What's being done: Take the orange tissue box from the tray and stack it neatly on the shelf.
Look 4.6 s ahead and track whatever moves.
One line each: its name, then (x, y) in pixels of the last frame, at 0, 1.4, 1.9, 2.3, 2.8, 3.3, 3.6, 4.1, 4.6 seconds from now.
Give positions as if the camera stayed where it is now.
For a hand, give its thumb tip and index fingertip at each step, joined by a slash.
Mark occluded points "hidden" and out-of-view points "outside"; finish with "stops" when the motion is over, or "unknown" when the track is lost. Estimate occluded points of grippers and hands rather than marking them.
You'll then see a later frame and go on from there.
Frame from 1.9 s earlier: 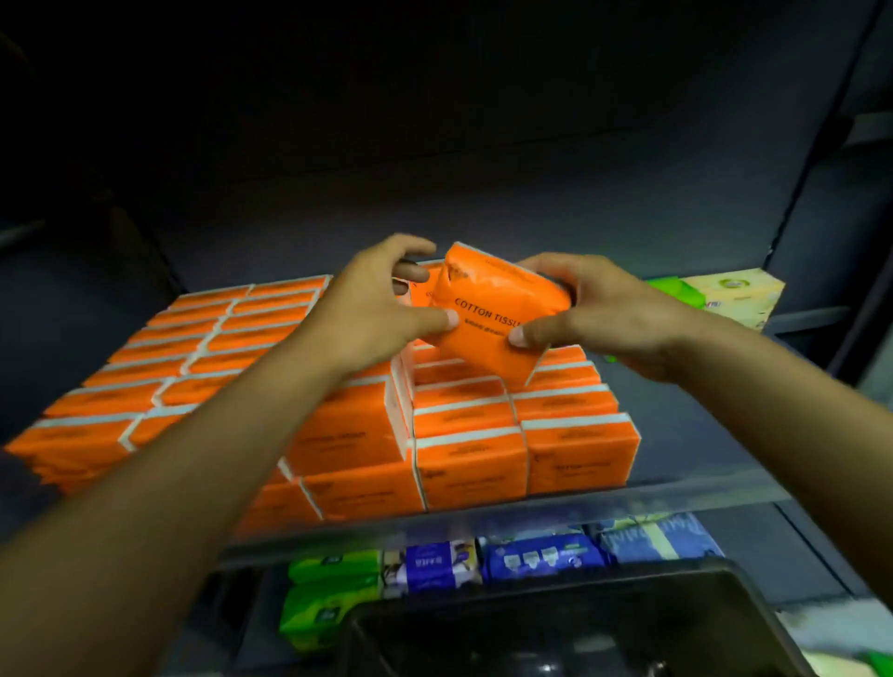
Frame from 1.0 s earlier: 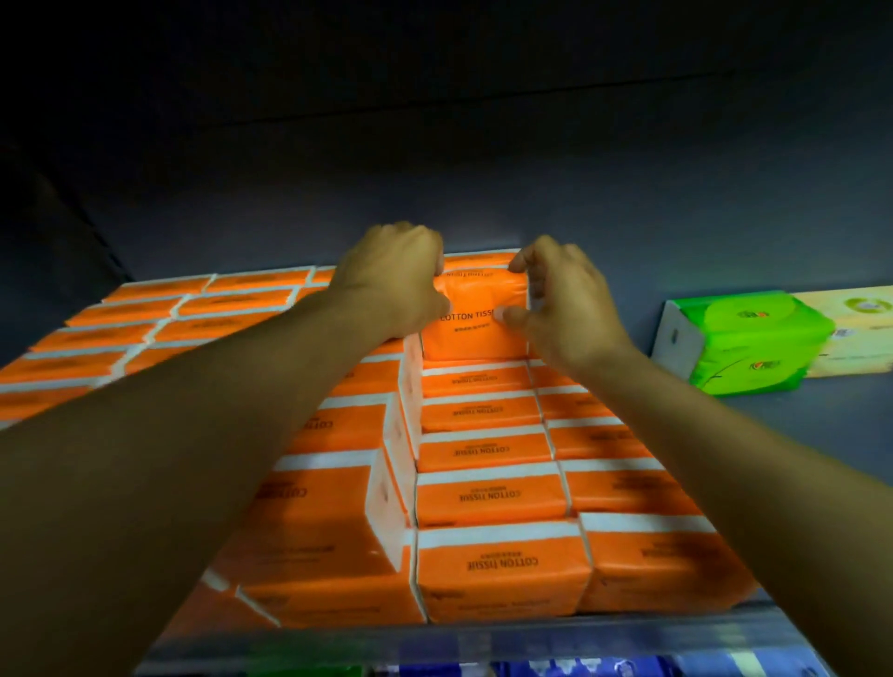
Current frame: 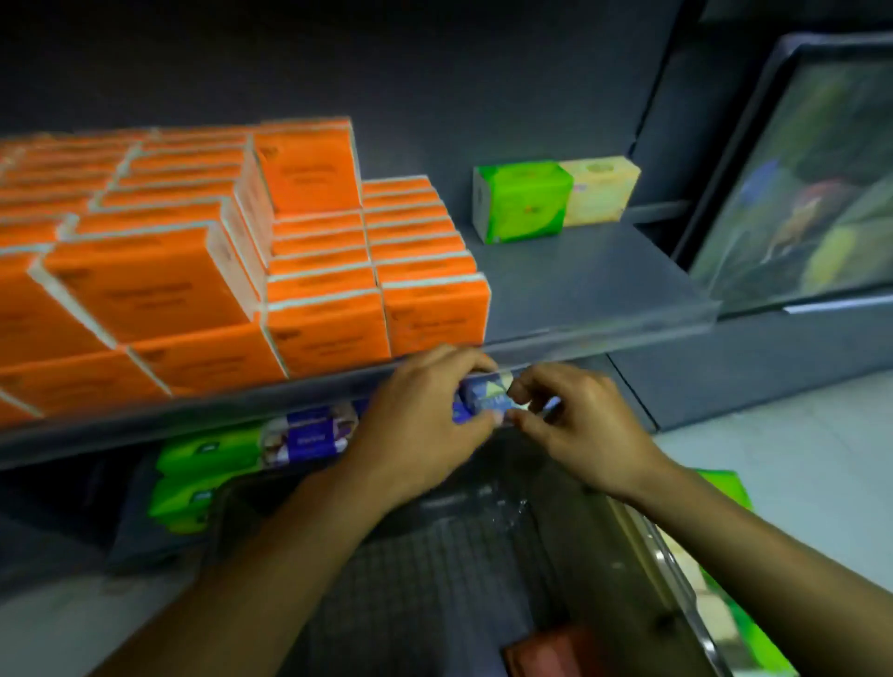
orange tissue pack: (558, 653) outside (552, 652) (539, 621) (471, 509) (420, 283) (373, 229) (317, 140) (302, 163)
left hand: (501, 416)/(498, 371) (498, 627)/(491, 584) (489, 619)/(485, 577) (484, 593)/(477, 530) (447, 517)/(448, 475) (376, 316)/(374, 270) (345, 265)/(330, 188) (287, 147)/(272, 94) (277, 164)/(266, 125)
right hand: (512, 416)/(519, 409) (541, 675)/(533, 628) unknown

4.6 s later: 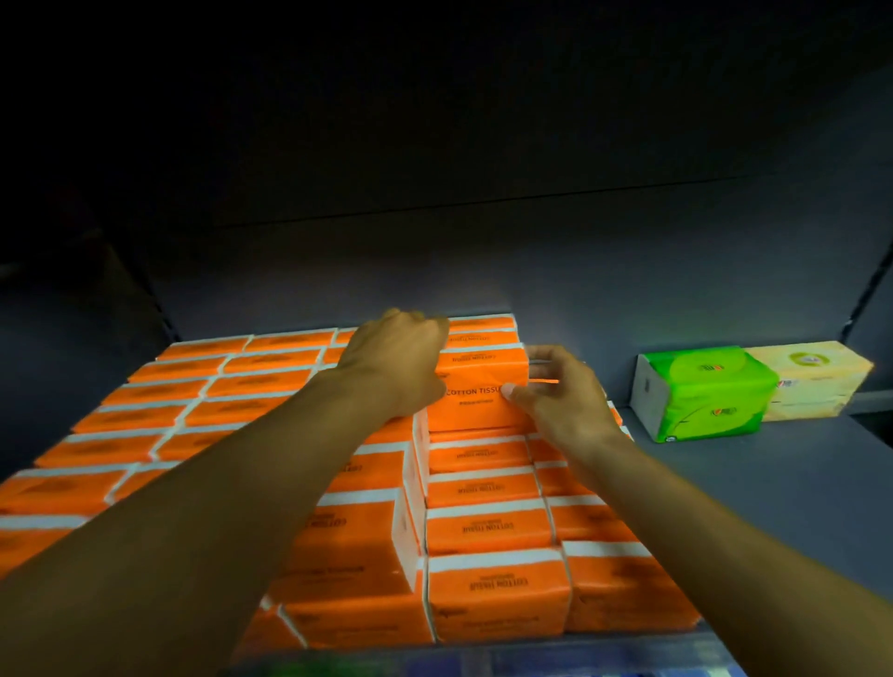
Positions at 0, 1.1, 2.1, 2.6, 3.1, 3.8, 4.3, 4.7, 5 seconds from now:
orange tissue pack: outside outside outside outside outside outside (582, 516) (485, 434) (480, 431)
left hand: (447, 380)/(440, 339) (759, 615)/(743, 601) outside outside outside outside (517, 478)/(492, 399) (457, 419)/(434, 383) (451, 413)/(436, 365)
right hand: (506, 382)/(520, 351) (770, 613)/(777, 607) outside unknown

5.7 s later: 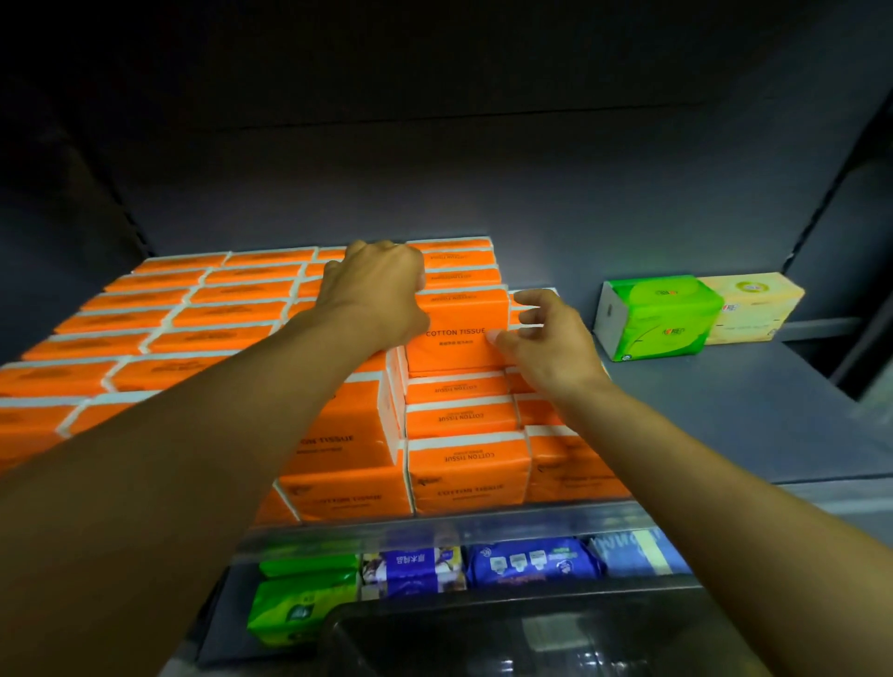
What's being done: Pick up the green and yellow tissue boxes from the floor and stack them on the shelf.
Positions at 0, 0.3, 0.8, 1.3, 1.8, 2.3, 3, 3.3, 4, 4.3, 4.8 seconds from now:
orange tissue pack: (456, 331) (476, 340) stops
green tissue pack: outside outside outside outside outside outside outside outside (732, 370) (661, 348) (669, 352)
left hand: (426, 315)/(419, 279) (520, 318)/(519, 274) outside outside outside outside/(877, 670) outside outside (749, 378)/(708, 335) (669, 372)/(652, 332) (700, 368)/(663, 322)
right hand: (492, 326)/(517, 291) (581, 354)/(601, 317) outside outside outside outside/(890, 662) outside outside (819, 381)/(827, 358) (727, 362)/(738, 343) (771, 377)/(794, 339)

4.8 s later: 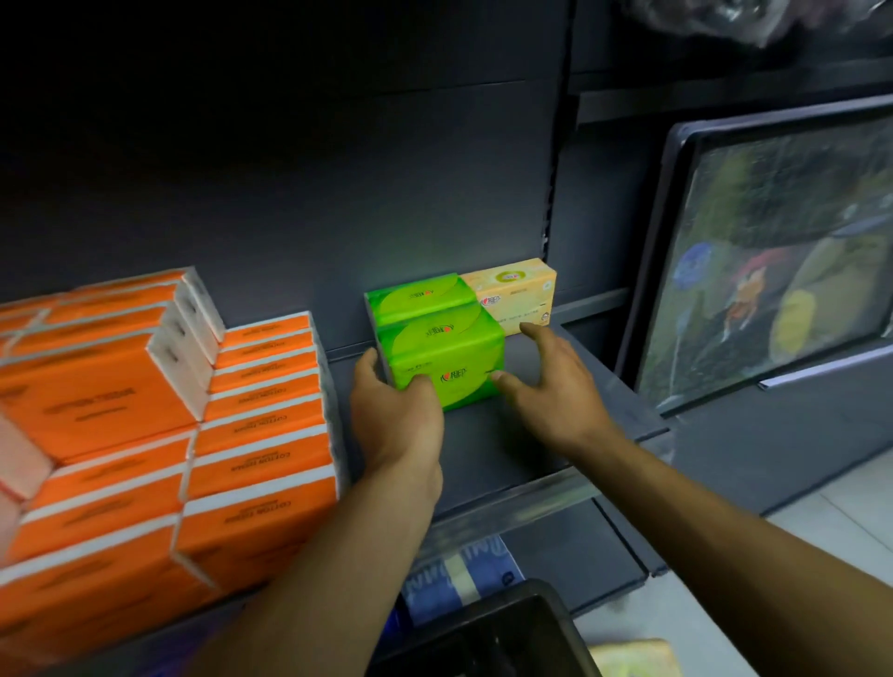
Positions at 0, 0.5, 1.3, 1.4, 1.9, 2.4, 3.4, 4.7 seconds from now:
green tissue pack: outside outside outside outside (852, 659) (819, 438) (446, 404) (467, 411)
left hand: (423, 377)/(382, 333) (831, 661)/(787, 584) outside outside outside/(847, 603) (812, 443)/(729, 354) (455, 460)/(399, 403) outside
right hand: (503, 370)/(525, 325) (870, 629)/(859, 586) outside outside outside/(866, 598) outside (472, 440)/(487, 388) outside

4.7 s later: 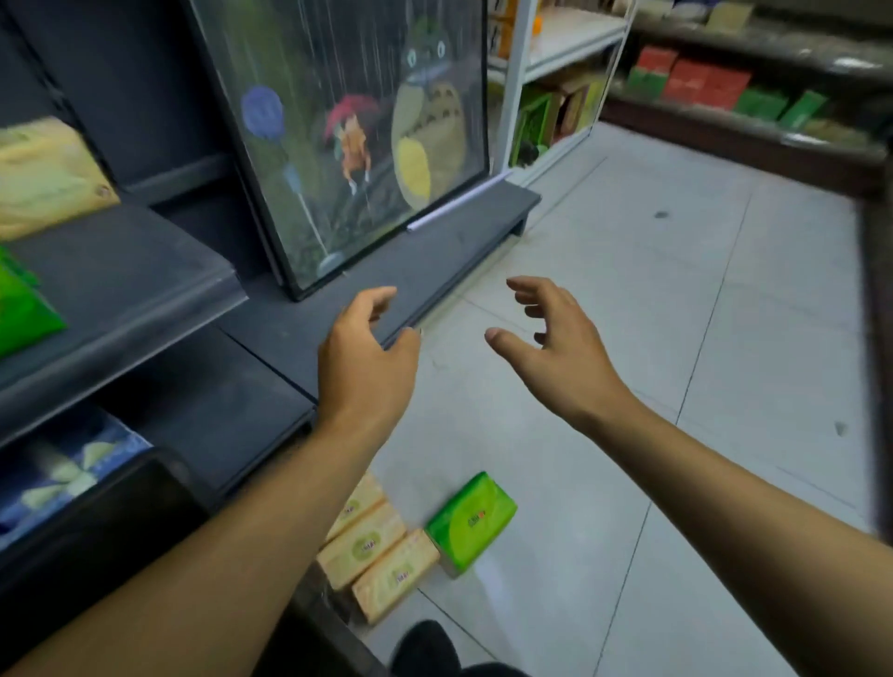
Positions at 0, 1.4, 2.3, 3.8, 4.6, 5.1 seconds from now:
green tissue pack: (472, 521) (458, 440) (118, 265) outside outside outside
yellow tissue pack: (357, 503) (357, 503) (357, 503) (357, 503) (357, 503) (328, 474)
left hand: (410, 323)/(393, 286) (448, 479)/(432, 410) outside outside (336, 386)/(324, 392) (325, 460)/(316, 460)
right hand: (491, 326)/(509, 279) (483, 464)/(459, 410) (147, 250)/(181, 229) outside (382, 347)/(379, 341) (348, 463)/(329, 443)

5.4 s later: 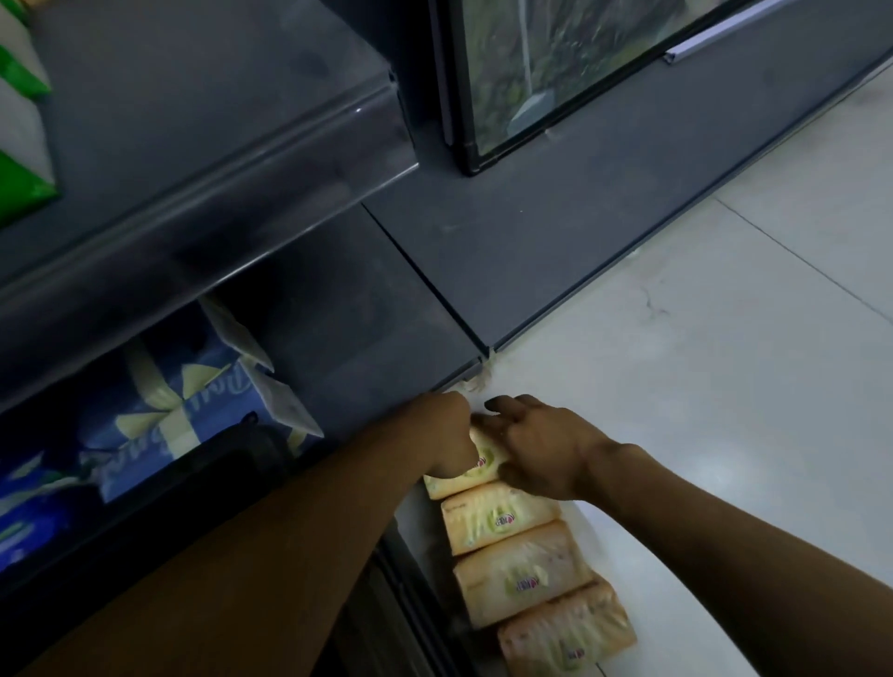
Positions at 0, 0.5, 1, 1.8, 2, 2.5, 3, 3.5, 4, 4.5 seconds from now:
yellow tissue pack: (467, 463) (519, 422) (546, 300) outside outside outside outside outside outside hidden
left hand: (469, 451)/(453, 445) (483, 458)/(484, 397) (461, 369)/(456, 258) unknown
right hand: (497, 463)/(469, 408) (544, 432)/(526, 381) (643, 233)/(627, 105) unknown

